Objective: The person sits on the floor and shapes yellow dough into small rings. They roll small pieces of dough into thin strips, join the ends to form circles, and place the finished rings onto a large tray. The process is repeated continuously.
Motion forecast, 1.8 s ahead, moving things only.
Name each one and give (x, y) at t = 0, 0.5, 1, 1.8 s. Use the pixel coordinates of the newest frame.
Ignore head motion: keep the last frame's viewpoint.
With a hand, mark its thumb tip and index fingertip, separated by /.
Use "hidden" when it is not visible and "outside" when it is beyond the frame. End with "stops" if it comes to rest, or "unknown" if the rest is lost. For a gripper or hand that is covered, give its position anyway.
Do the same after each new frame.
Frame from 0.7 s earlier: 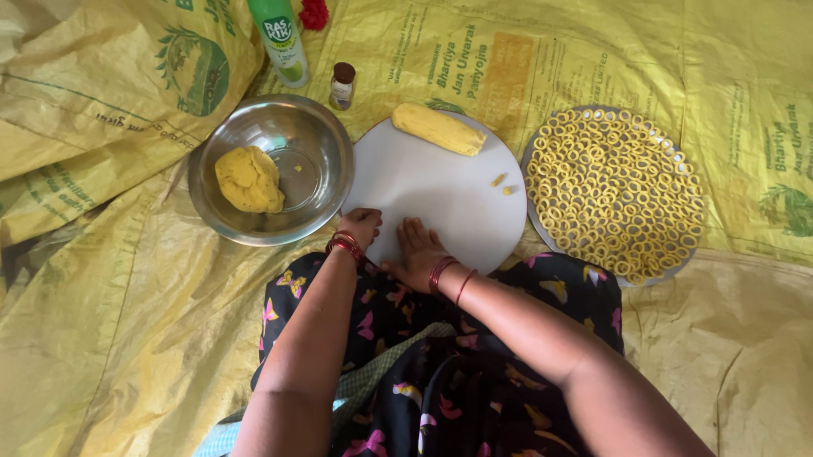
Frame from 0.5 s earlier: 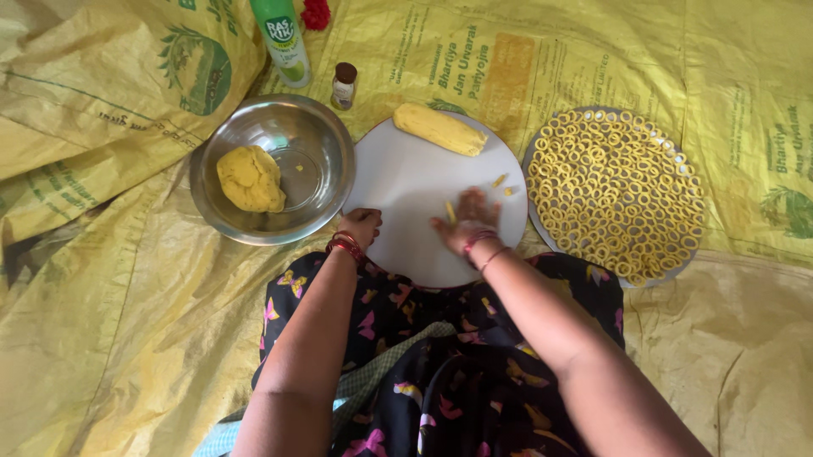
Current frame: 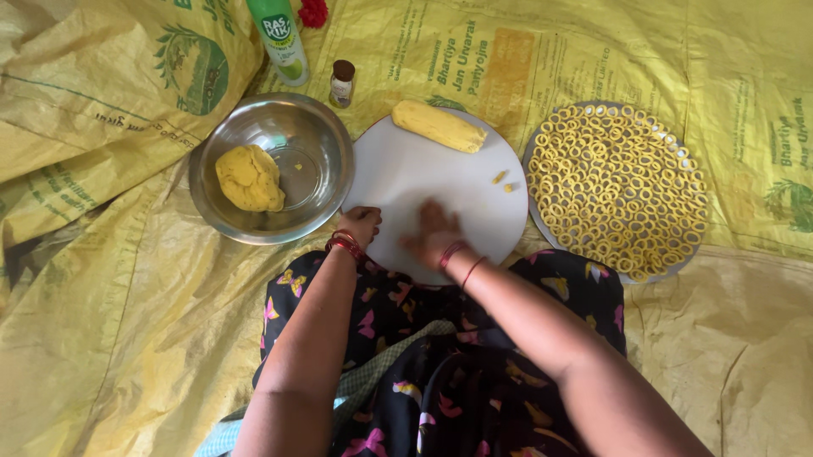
thin yellow dough strip: (436, 216) (424, 223) (453, 196) (429, 211)
right hand: (401, 239)/(422, 203) (384, 258)/(402, 217) (425, 221)/(456, 186) (395, 252)/(419, 211)

